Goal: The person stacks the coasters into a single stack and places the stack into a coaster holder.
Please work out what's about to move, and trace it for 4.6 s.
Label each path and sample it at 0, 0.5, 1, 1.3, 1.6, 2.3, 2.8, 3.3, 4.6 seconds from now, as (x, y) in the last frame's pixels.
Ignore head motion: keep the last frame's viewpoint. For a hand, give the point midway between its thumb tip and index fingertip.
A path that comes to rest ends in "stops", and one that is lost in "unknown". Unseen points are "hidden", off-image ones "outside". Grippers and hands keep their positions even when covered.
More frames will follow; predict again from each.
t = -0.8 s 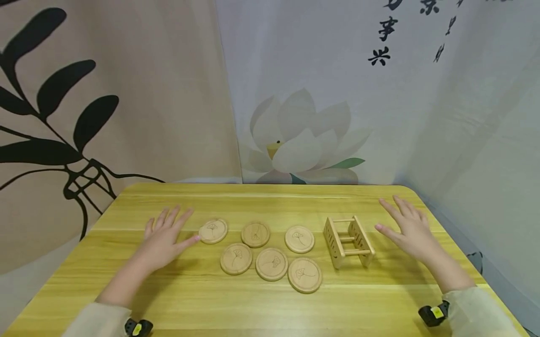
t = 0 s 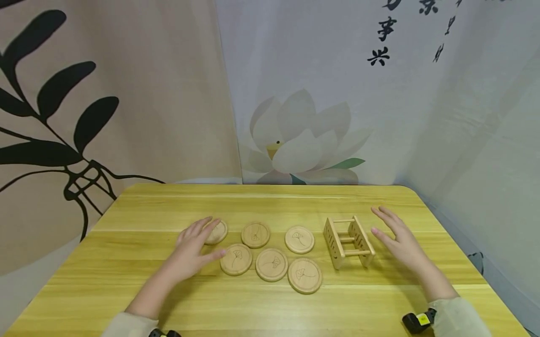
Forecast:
round wooden coaster: (236, 259) (236, 259) (236, 259) (236, 259) (236, 259) (235, 259) (236, 259) (235, 258) (249, 258)
left hand: (219, 234) (226, 241) (229, 248) (231, 251) (232, 254) (235, 259) (235, 259) (235, 258) (247, 258)
right hand: (367, 218) (363, 221) (362, 225) (361, 226) stops

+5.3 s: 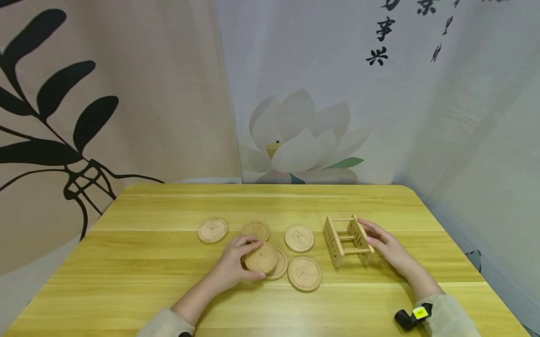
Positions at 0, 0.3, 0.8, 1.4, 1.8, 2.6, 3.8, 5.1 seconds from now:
round wooden coaster: (261, 257) (265, 258) (270, 259) stops

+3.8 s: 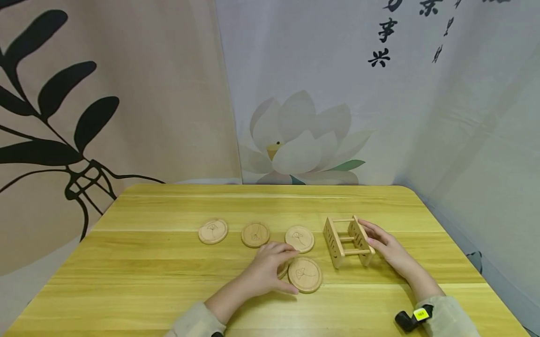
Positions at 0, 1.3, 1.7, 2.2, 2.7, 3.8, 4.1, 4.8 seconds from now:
round wooden coaster: (305, 274) (305, 274) (306, 275) (307, 273) (304, 268) (285, 259) (278, 257) (271, 257)
left hand: (295, 271) (305, 277) (305, 277) (306, 276) (304, 270) (285, 260) (279, 259) (271, 258)

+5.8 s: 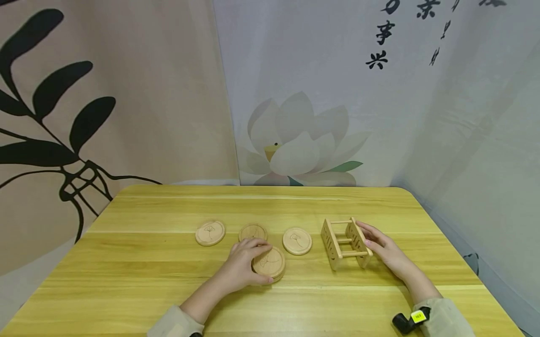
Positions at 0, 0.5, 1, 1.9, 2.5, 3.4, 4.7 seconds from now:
left hand: (268, 262) (268, 263) (271, 260) (288, 244) (297, 240) stops

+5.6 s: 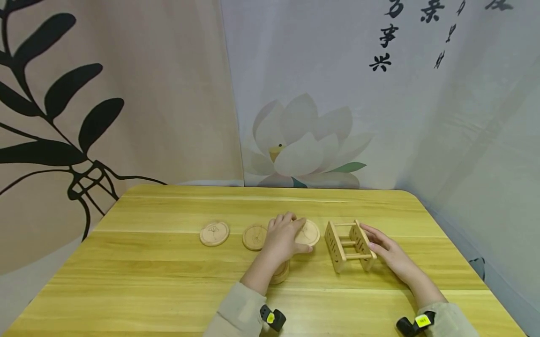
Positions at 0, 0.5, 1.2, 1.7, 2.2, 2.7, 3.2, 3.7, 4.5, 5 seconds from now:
round wooden coaster: (305, 233) (306, 233) (298, 243) (289, 252) (277, 254) (272, 258) stops
left hand: (304, 233) (305, 233) (297, 243) (289, 253) (277, 255) (272, 259) (270, 261) (270, 262) (268, 259) (258, 246)

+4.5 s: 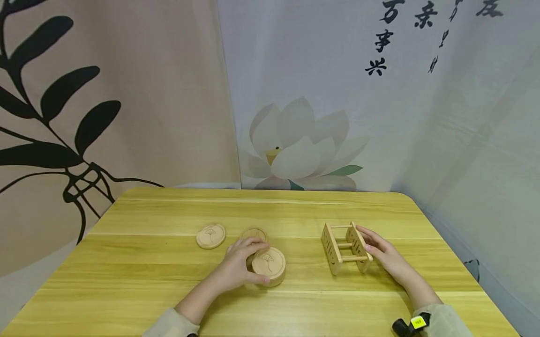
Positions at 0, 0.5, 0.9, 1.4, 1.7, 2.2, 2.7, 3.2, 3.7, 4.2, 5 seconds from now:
left hand: (265, 262) (255, 249) (244, 241) (230, 234) (222, 233) (212, 231) (207, 233) (208, 236) (207, 235) (207, 233) (217, 233)

